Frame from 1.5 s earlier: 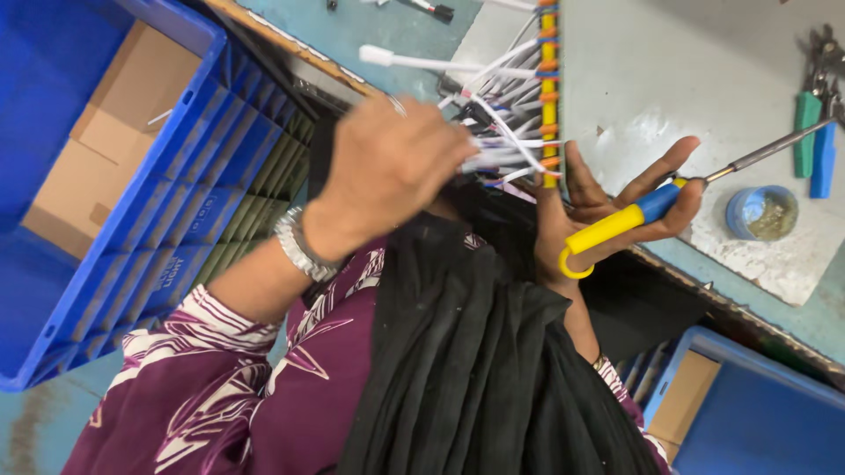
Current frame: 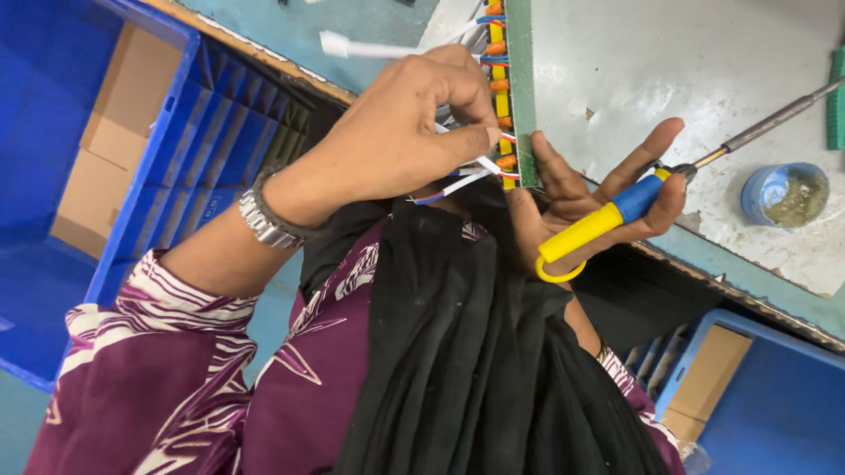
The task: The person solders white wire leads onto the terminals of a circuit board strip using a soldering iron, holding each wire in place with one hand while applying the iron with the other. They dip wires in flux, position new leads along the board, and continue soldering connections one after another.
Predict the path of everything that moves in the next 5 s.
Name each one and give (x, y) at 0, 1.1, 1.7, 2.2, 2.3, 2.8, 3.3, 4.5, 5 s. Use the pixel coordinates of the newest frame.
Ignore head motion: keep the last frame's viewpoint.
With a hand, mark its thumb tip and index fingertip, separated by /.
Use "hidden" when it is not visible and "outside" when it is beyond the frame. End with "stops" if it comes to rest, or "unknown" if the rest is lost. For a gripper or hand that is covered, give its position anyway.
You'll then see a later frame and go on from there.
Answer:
yellow and blue soldering iron: (660, 182) (648, 173) (643, 181) (642, 186) (644, 187) (664, 190) (729, 311) (802, 309) outside
circuit board strip with white wire leads: (510, 82) (525, 72) (566, 81) (548, 80) (549, 81) (584, 86) (601, 85) (614, 40) (626, 35)
left hand: (492, 137)/(485, 130) (518, 152)/(499, 148) (562, 154)/(546, 137) (538, 152)/(506, 148) (544, 158)/(513, 148) (569, 163)/(536, 145) (571, 165)/(529, 148) (575, 169)/(551, 142) (566, 167)/(546, 142)
right hand: (511, 175)/(670, 190) (516, 201)/(646, 178) (529, 199)/(644, 185) (521, 202)/(641, 193) (521, 205)/(644, 193) (542, 208)/(661, 196) (719, 349)/(754, 316) outside/(825, 306) outside

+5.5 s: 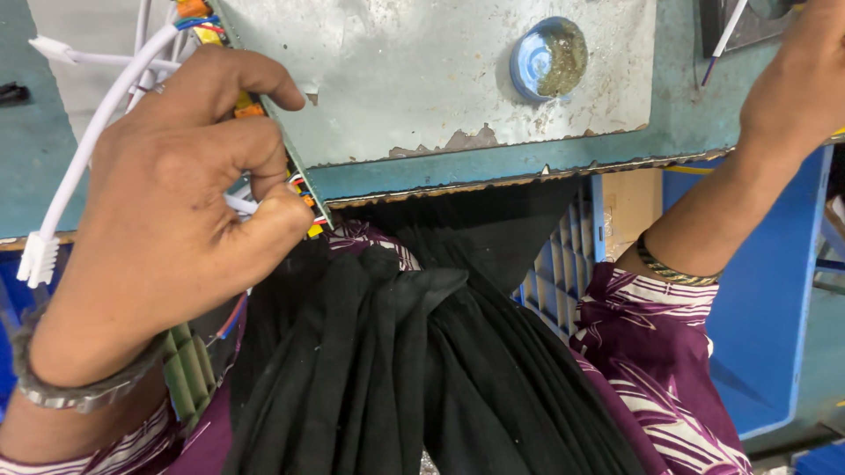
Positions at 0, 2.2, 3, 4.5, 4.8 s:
yellow and blue soldering iron: hidden (709, 125) (518, 136) (498, 138) (499, 137)
circuit board strip with white wire leads: (231, 66) hidden (247, 48) (268, 47) (267, 45)
right hand: (823, 18)/(796, 38) (749, 156)/(686, 160) (556, 127)/(511, 125) (533, 125)/(490, 119) (534, 124)/(490, 126)

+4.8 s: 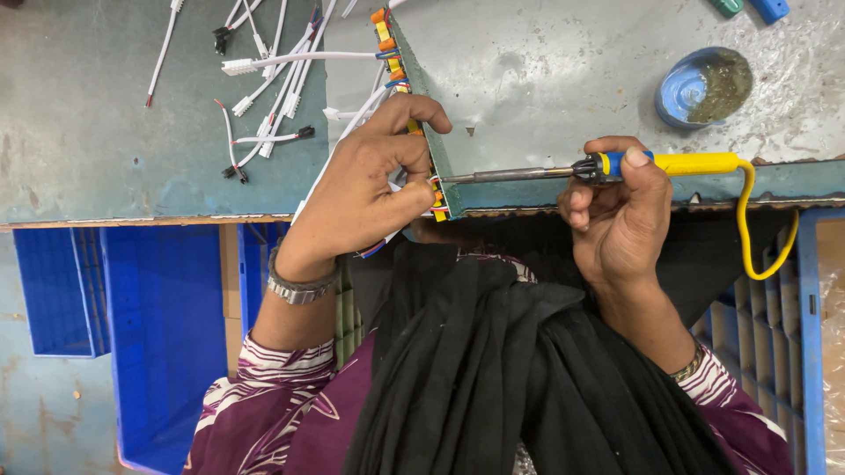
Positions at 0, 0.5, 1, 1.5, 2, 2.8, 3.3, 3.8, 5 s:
yellow and blue soldering iron: (602, 166) (596, 178) (594, 175) (596, 173) (596, 172) (595, 169) (591, 166) (596, 173) (617, 181)
circuit board strip with white wire leads: (405, 95) (401, 113) (403, 110) (407, 114) (406, 113) (402, 111) (402, 112) (405, 116) (419, 120)
left hand: (426, 193)/(404, 187) (422, 211)/(394, 202) (420, 205)/(393, 199) (425, 206)/(396, 199) (422, 206)/(393, 198) (419, 201)/(385, 192) (419, 201)/(385, 192) (420, 207)/(392, 198) (421, 201)/(408, 193)
right hand: (639, 154)/(593, 157) (635, 165)/(590, 167) (633, 162)/(588, 165) (633, 162)/(589, 163) (633, 160)/(588, 164) (633, 157)/(589, 158) (630, 154)/(586, 157) (636, 162)/(592, 163) (657, 176)/(613, 175)

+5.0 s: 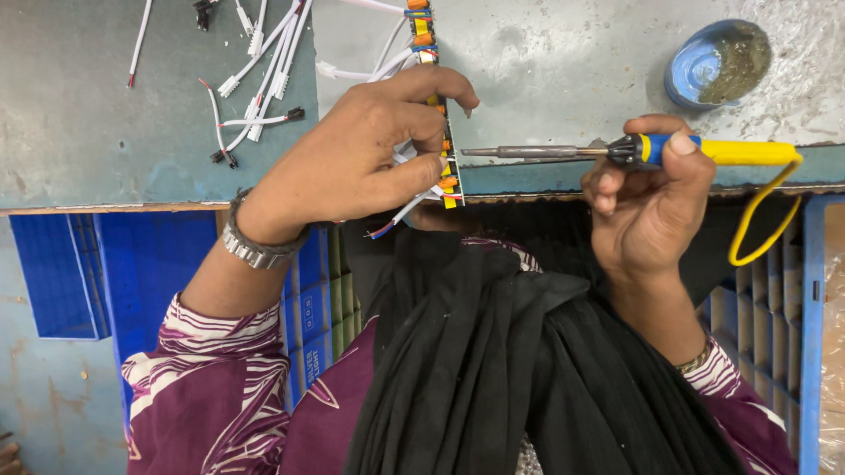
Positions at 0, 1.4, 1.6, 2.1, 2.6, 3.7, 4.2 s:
yellow and blue soldering iron: (640, 150) (617, 151) (616, 152) (616, 153) (610, 156) (682, 152) (716, 148)
circuit board strip with white wire leads: (430, 77) (419, 80) (419, 80) (419, 80) (416, 79) (417, 81) (406, 91)
left hand: (431, 167)/(416, 161) (430, 173)/(415, 168) (430, 173)/(416, 169) (429, 172)/(414, 169) (421, 169)/(417, 167) (419, 169)/(393, 161) (406, 169)/(382, 163)
right hand: (686, 144)/(637, 145) (660, 142)/(614, 142) (661, 143)/(614, 146) (660, 144)/(614, 150) (655, 145)/(608, 148) (733, 160)/(682, 151) (758, 144)/(742, 137)

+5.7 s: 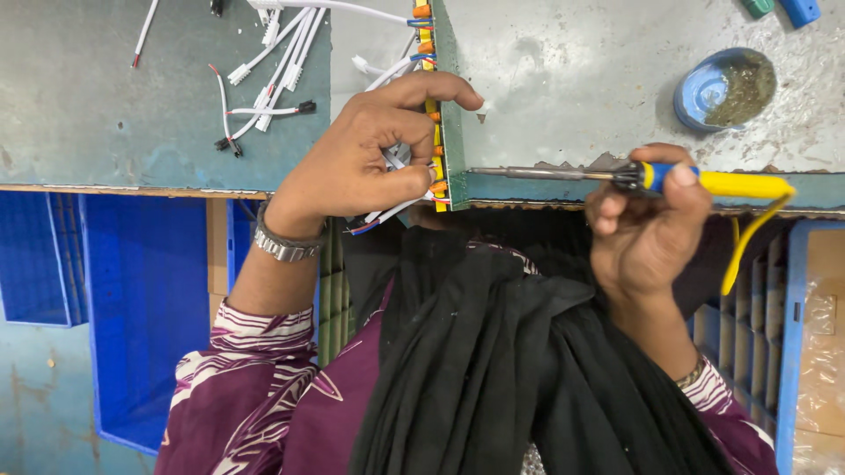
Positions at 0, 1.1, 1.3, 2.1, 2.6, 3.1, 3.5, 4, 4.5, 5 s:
yellow and blue soldering iron: (643, 177) (635, 157) (631, 156) (636, 154) (789, 211) (756, 283) (724, 270) (755, 276) (700, 215) (578, 231)
circuit board strip with white wire leads: (438, 82) (436, 79) (436, 79) (434, 78) (425, 70) (428, 86) (431, 95) (436, 88) (430, 82) (436, 78)
left hand: (424, 181)/(403, 172) (432, 173)/(408, 166) (433, 172)/(409, 164) (432, 172)/(404, 164) (422, 176)/(403, 162) (413, 171)/(409, 163) (413, 164)/(410, 158) (423, 167)/(420, 154) (432, 166)/(408, 158) (410, 159)/(411, 146)
right hand: (690, 176)/(643, 172) (676, 152)/(628, 148) (673, 147)/(626, 144) (679, 144)/(629, 145) outside/(788, 202) (712, 299)/(774, 288) (669, 274)/(709, 266) (702, 277)/(741, 272) (597, 245)/(716, 239) (472, 210)/(551, 179)

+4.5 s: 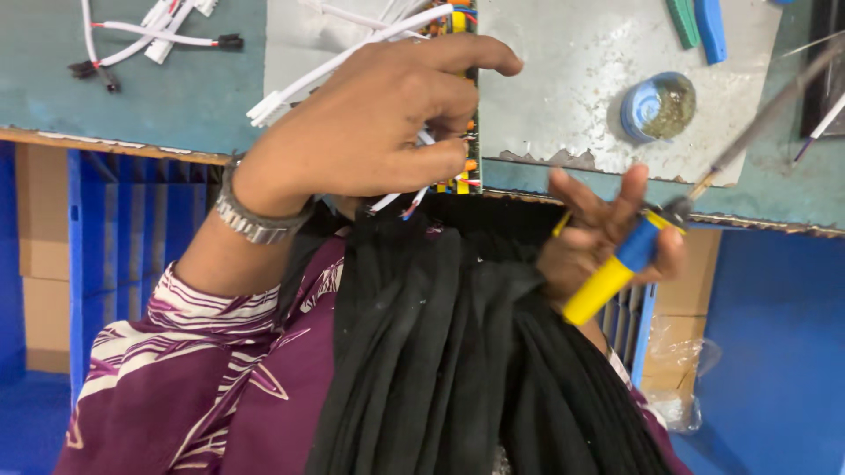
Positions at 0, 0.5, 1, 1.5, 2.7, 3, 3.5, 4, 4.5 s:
yellow and blue soldering iron: (660, 220) (562, 225) (547, 190) (551, 195) (554, 204) (577, 190) (594, 168) (637, 233) (740, 286)
circuit board strip with white wire leads: (465, 66) (458, 61) (386, 38) (395, 70) (433, 90) (403, 85) (434, 63) (449, 52) (468, 60)
left hand: (455, 152)/(423, 139) (435, 142)/(433, 127) (405, 115)/(391, 106) (363, 191)/(354, 163) (425, 171)/(408, 158) (424, 177)/(409, 166) (448, 162)/(444, 140) (466, 155)/(452, 152) (485, 160)/(460, 166)
right hand: (572, 238)/(670, 241) (448, 193)/(557, 179) (442, 172)/(543, 195) (437, 184)/(545, 219) (435, 184)/(549, 225) (462, 191)/(593, 200) (474, 183)/(605, 192) (533, 211)/(643, 240) (702, 305)/(774, 297)

